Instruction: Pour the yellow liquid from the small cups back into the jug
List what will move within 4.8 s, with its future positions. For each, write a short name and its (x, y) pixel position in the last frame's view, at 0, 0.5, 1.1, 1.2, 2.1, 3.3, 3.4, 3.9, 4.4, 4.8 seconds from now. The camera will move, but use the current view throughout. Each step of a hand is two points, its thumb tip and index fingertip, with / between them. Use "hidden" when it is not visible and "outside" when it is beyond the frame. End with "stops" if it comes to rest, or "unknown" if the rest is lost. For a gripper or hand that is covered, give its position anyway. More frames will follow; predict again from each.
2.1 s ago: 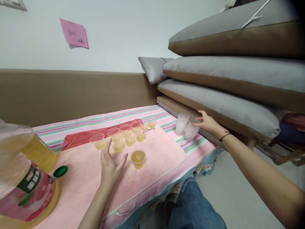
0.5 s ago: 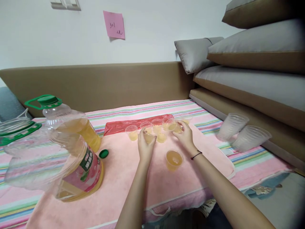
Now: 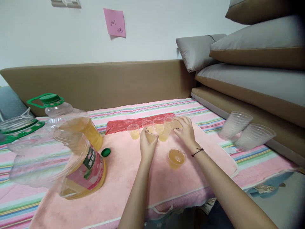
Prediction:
small clear plastic cup: (173, 125) (171, 124) (177, 119) (178, 118) (188, 111) (193, 110) (193, 109) (197, 107) (199, 105) (171, 118)
small clear plastic cup: (151, 135) (150, 135) (152, 133) (152, 132) (154, 125) (153, 117) (154, 117) (160, 117) (151, 116) (157, 134)
left hand: (156, 136)/(148, 127) (156, 137)/(147, 127) (158, 134)/(150, 125) (158, 133)/(151, 123) (156, 130)/(157, 117) (156, 121)/(151, 112) (154, 120)/(152, 111) (157, 117)/(163, 116) (155, 118)/(150, 109) (166, 138)/(156, 127)
right hand: (177, 129)/(173, 119) (174, 124)/(165, 122) (176, 123)/(179, 114) (177, 122)/(181, 112) (186, 115)/(192, 106) (191, 114)/(197, 105) (191, 113)/(198, 104) (194, 112)/(202, 103) (193, 110)/(200, 104) (167, 124)/(167, 114)

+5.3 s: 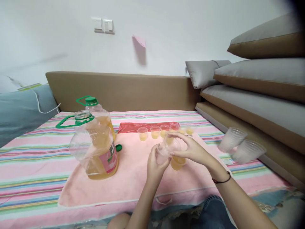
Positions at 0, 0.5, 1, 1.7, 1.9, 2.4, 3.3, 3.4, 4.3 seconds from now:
small clear plastic cup: (172, 145) (171, 159) (266, 137) (255, 141) hidden hidden hidden hidden hidden
small clear plastic cup: (162, 153) (166, 160) (264, 138) (253, 143) hidden hidden hidden hidden hidden
small clear plastic cup: hidden hidden (192, 127) (192, 127) (192, 127) (192, 127) (191, 124) (191, 123) (186, 121)
left hand: (169, 157)/(161, 145) (172, 164)/(166, 149) (174, 161)/(159, 140) (167, 155)/(155, 139) (167, 155)/(155, 139) (162, 154)/(153, 145) (161, 152)/(154, 148) stops
right hand: (169, 151)/(168, 134) (169, 169)/(167, 149) (254, 143)/(258, 129) (253, 143)/(253, 136) (247, 131)/(250, 123) (190, 132)/(195, 127) (192, 126)/(194, 120) (192, 126)/(193, 120) (190, 124)/(186, 118)

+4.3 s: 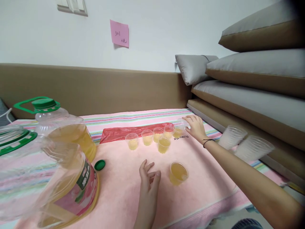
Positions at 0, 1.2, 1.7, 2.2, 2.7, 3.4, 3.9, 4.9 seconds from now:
small clear plastic cup: (182, 124) (264, 142) hidden hidden hidden hidden hidden hidden
small clear plastic cup: (177, 132) (177, 132) (177, 132) (177, 132) (182, 132) (180, 128) (176, 126) (171, 128)
left hand: (155, 169)/(147, 161) (157, 164)/(143, 156) (158, 165)/(144, 157) (155, 168)/(144, 162) stops
right hand: (186, 126)/(182, 119) (257, 136)/(270, 130) (252, 132)/(265, 125) (177, 131)/(178, 128) (180, 132)/(184, 127) (178, 132)/(179, 123) (177, 130)/(175, 122) (174, 127)/(167, 127)

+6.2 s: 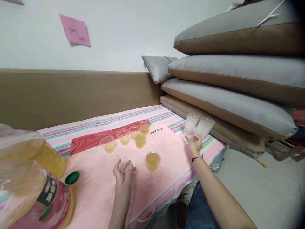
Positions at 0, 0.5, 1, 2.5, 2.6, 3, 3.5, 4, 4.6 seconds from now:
small clear plastic cup: (108, 144) (108, 144) (108, 144) (116, 134) (117, 134) (122, 132) (126, 127) (187, 121) (190, 129)
left hand: (132, 162)/(120, 159) (131, 163)/(121, 160) (116, 154)/(107, 155) (118, 137)/(119, 126) (118, 137)/(121, 126) (120, 134)/(128, 128) (134, 121)/(127, 121) (197, 126)/(185, 119) (197, 133)/(189, 125)
right hand: (189, 134)/(194, 137) (185, 134)/(198, 137) (169, 139)/(170, 139) (171, 138)/(169, 137) (171, 138)/(170, 137) (172, 137)/(170, 137) (170, 140)/(166, 140) (168, 150)/(167, 144) (171, 153)/(168, 144)

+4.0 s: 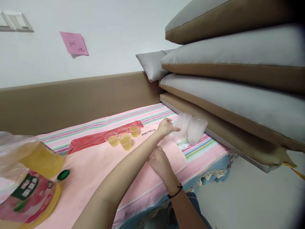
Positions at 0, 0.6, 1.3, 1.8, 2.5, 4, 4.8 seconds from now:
small clear plastic cup: (173, 123) (180, 132) (180, 136) stops
small clear plastic cup: (112, 139) (112, 139) (112, 139) (113, 140) (108, 136) (115, 133) (115, 132)
left hand: (183, 131)/(172, 121) (186, 137)/(179, 127) (104, 137)/(99, 131) (119, 140)/(112, 135) (114, 135)/(108, 130) (119, 135)/(116, 126) (118, 134)/(117, 124)
right hand: (147, 156)/(148, 149) (149, 160)/(148, 150) (147, 159)/(149, 152) (156, 147)/(160, 140) (169, 144)/(176, 133) (151, 172)/(156, 155) (150, 171)/(152, 157)

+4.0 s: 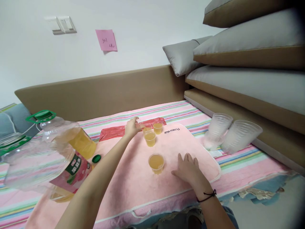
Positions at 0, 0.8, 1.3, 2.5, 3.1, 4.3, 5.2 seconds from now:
small clear plastic cup: (139, 126) (140, 124) (141, 124) (141, 123) (146, 123) (208, 128) (210, 133)
left hand: (142, 129)/(139, 119) (142, 127)/(141, 117) (141, 126)/(143, 116) (140, 126)/(144, 117) (144, 124)/(152, 122) (220, 135)/(210, 126) (221, 140)/(212, 127)

